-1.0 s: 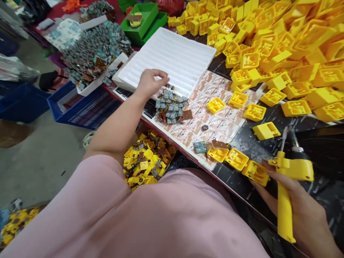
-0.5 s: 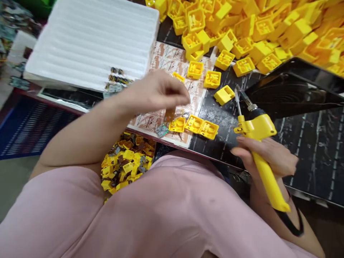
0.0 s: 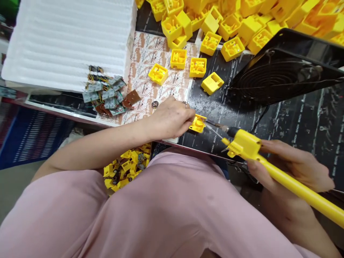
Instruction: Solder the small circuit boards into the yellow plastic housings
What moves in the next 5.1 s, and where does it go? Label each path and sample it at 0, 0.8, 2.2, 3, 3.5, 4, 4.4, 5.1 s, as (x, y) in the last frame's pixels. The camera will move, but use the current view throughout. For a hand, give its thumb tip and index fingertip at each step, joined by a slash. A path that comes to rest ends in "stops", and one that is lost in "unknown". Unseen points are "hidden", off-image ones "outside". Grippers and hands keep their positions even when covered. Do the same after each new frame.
yellow soldering gun: (245, 145) (241, 145) (244, 141) (244, 139) (251, 130) (260, 120) (228, 63) (223, 100)
yellow plastic housing: (212, 83) (212, 83) (212, 83) (212, 83) (212, 83) (212, 83) (210, 84) (202, 114)
yellow plastic housing: (158, 74) (158, 74) (158, 74) (158, 74) (158, 74) (158, 74) (157, 74) (168, 125)
left hand: (188, 120)/(185, 123) (186, 120)/(183, 121) (190, 114)/(188, 117) (191, 114)/(186, 116) (191, 114)/(187, 113) (162, 138)/(167, 126) (155, 89)/(156, 78) (161, 132)/(174, 114)
right hand: (242, 157)/(261, 140) (248, 160)/(249, 158) (238, 153)/(261, 136) (245, 154)/(252, 154) unknown

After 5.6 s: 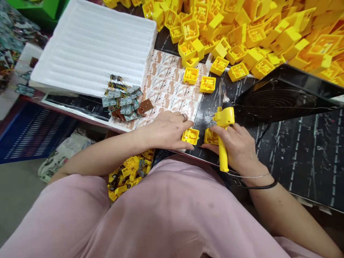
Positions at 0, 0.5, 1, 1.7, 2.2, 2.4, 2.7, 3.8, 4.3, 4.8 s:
yellow soldering gun: (225, 118) (227, 123) (208, 122) (220, 123) (234, 123) (236, 124) (209, 117) (246, 136) (259, 145) (223, 157)
yellow plastic housing: (212, 137) (212, 139) (202, 138) (212, 140) (218, 140) stops
yellow plastic housing: (207, 85) (201, 100) (168, 130) (183, 132) stops
small circuit board: hidden hidden hidden hidden hidden hidden (133, 58) (163, 128) hidden hidden
left hand: (192, 142)/(186, 125) (192, 107)/(203, 94) (167, 137)/(174, 119) (184, 145)/(189, 124) (133, 86)/(131, 83) unknown
right hand: (206, 140)/(211, 129) (205, 141)/(211, 132) (193, 147)/(196, 133) (202, 144)/(205, 131) (210, 142)/(216, 127) (212, 142)/(218, 128) (187, 141)/(192, 127) (228, 160)/(234, 141) (307, 161)/(266, 132) (225, 168)/(233, 157)

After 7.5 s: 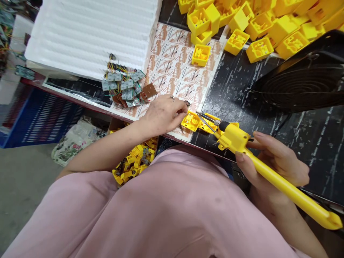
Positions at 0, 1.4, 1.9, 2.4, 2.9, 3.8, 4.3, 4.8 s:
yellow soldering gun: (235, 139) hidden hidden (269, 118) (248, 112) (240, 106) (285, 141) (256, 155)
bunch of small circuit boards: (125, 86) (125, 86) (125, 86) (125, 86) (152, 78) (161, 85) stops
small circuit board: hidden hidden (138, 63) hidden hidden hidden (179, 127) hidden
left hand: (182, 113)/(183, 112) (180, 107)/(180, 100) (138, 55)/(138, 65) unknown

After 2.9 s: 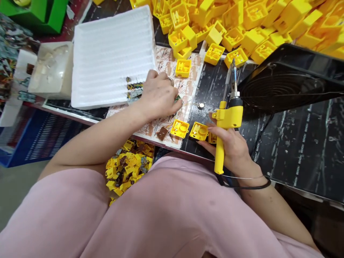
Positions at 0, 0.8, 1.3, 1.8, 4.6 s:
yellow soldering gun: (228, 118) (221, 113) (256, 145) (237, 158) (246, 145)
bunch of small circuit boards: (141, 92) (149, 98) stops
left hand: (182, 98)/(178, 99) (189, 85)/(186, 86) (183, 126)/(184, 129) (189, 125)/(186, 128) (190, 123)/(190, 125)
right hand: (202, 140)/(208, 130) (197, 139)/(201, 125) (261, 183)/(289, 138) (235, 171)/(246, 159) (237, 155)/(268, 142)

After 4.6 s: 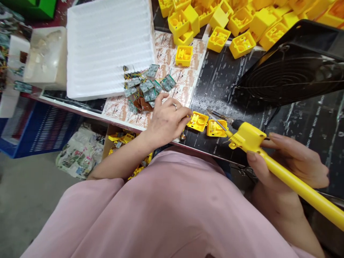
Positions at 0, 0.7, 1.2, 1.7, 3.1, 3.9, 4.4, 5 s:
yellow soldering gun: (248, 138) (229, 140) (246, 139) hidden (233, 111) (237, 109) (237, 127) (237, 150)
yellow plastic housing: (217, 128) (217, 128) (217, 128) (217, 128) (206, 128) (200, 127) stops
left hand: (189, 116)/(190, 118) (192, 115)/(190, 118) (193, 114)/(189, 119) (172, 104)/(178, 99) (161, 41)/(160, 48) (186, 120)/(190, 121) (189, 119)/(190, 120) (190, 120)/(191, 120)
right hand: (237, 149)/(273, 135) (228, 148)/(238, 154) (238, 151)/(253, 149) unknown

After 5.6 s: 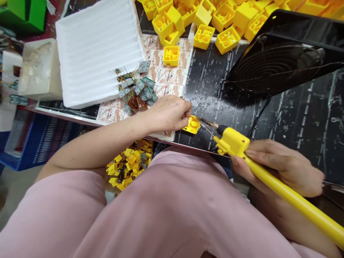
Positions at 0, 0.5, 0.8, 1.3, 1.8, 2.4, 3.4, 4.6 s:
yellow soldering gun: (233, 143) (234, 138) (231, 149) (218, 148) (240, 137) (245, 129) (266, 121) (221, 105)
yellow plastic housing: (191, 125) (191, 125) (191, 125) (191, 125) (191, 125) (169, 134) hidden hidden
yellow plastic housing: (171, 56) (171, 56) (171, 56) (171, 56) (171, 56) (171, 56) (171, 56) (184, 119)
yellow plastic housing: hidden hidden hidden hidden hidden hidden (192, 121) (202, 122)
left hand: (184, 117)/(184, 119) (184, 117)/(184, 119) (183, 121)/(180, 124) (182, 123)/(178, 125) (182, 123)/(179, 125) (164, 144)/(175, 133) (194, 129)/(198, 102) (182, 128)/(185, 103)
right hand: (231, 153)/(240, 161) (232, 150)/(244, 140) (230, 162)/(240, 152) (219, 160)/(231, 163) (230, 147)/(246, 140) (242, 138)/(264, 127) (245, 145)/(284, 117) (201, 132)/(207, 117)

